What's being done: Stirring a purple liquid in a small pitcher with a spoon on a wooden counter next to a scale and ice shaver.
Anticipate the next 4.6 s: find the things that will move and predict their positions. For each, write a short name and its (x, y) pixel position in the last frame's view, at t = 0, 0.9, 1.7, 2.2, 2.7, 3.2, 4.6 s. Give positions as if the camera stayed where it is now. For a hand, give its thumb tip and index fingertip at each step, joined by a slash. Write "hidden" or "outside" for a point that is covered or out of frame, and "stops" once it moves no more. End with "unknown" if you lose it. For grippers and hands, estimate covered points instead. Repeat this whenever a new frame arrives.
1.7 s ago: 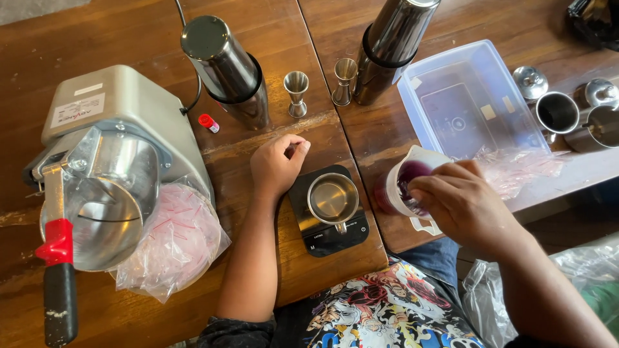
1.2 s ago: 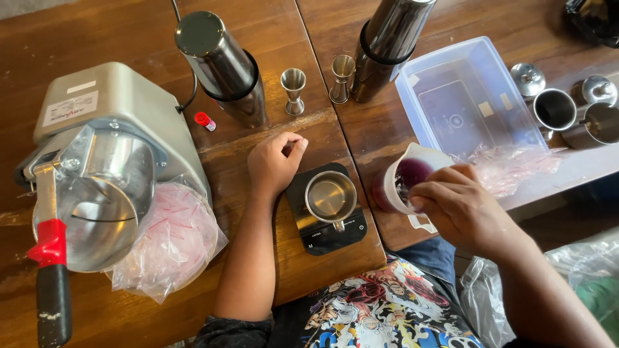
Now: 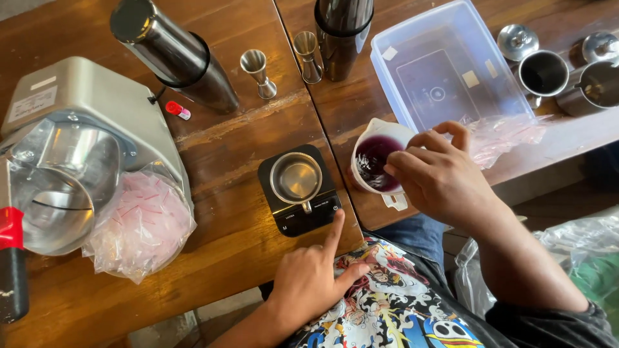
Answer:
small metal spoon: (384, 174) (377, 178) (365, 170) (381, 169) (380, 161) (371, 153) (364, 165)
left hand: (368, 266)/(341, 208) (243, 165)/(240, 167) (270, 101)/(273, 113) (271, 101)/(272, 116) (277, 102)/(274, 112) (276, 100)/(274, 110) (271, 98)/(270, 116)
right hand: (394, 162)/(394, 168) (387, 176)/(388, 184) (375, 172)/(377, 178) (393, 165)/(390, 171) (385, 158)/(387, 161) (378, 154)/(377, 158) (368, 167)/(370, 175)

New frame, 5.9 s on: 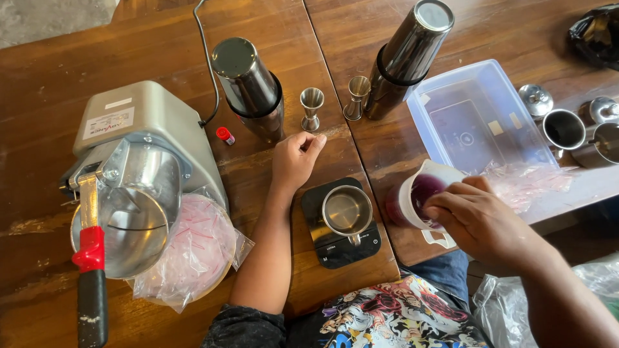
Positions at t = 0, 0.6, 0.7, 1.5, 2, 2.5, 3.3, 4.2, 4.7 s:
small metal spoon: (424, 211) (432, 199) (423, 197) (427, 197) (423, 204) (423, 206) (420, 200) (424, 207) (431, 204)
right hand: (433, 214)/(432, 223) (437, 200)/(440, 194) (430, 203)/(425, 192) (432, 199)/(429, 196) (430, 206)/(423, 209) (427, 208)/(426, 216) (426, 199)/(423, 205) (429, 212)/(435, 224) (438, 206)/(445, 218)

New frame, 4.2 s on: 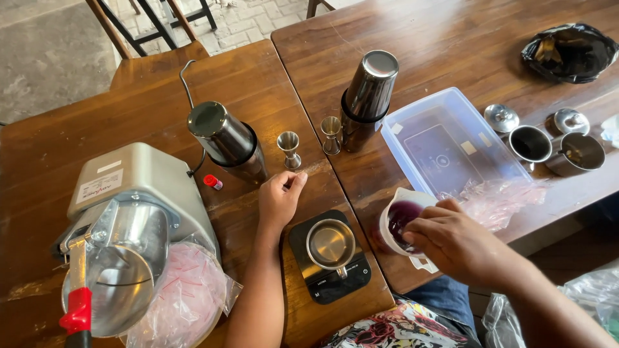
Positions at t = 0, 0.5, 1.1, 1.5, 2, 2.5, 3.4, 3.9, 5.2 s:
small metal spoon: (402, 235) (409, 231) (400, 230) (401, 235) (410, 238) (412, 231) (408, 224) (404, 224) (404, 232)
right hand: (407, 239)/(416, 250) (415, 233)/(424, 243) (406, 232)/(404, 231) (406, 237)/(403, 235) (414, 236)/(416, 245) (419, 228)/(419, 234) (416, 224)/(414, 222) (412, 225)/(411, 221) (411, 233)/(412, 236)

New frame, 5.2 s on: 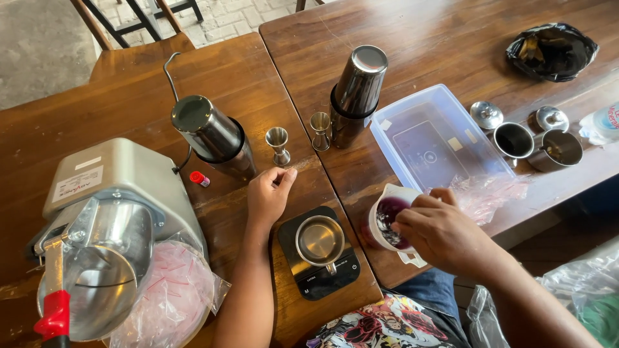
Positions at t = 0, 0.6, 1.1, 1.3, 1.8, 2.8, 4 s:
right hand: (398, 229)/(399, 231) (397, 220)/(394, 218) (387, 227)/(386, 230) (398, 231)/(400, 238) (404, 226)/(402, 228) (394, 221)/(393, 219) (400, 227)/(411, 236)

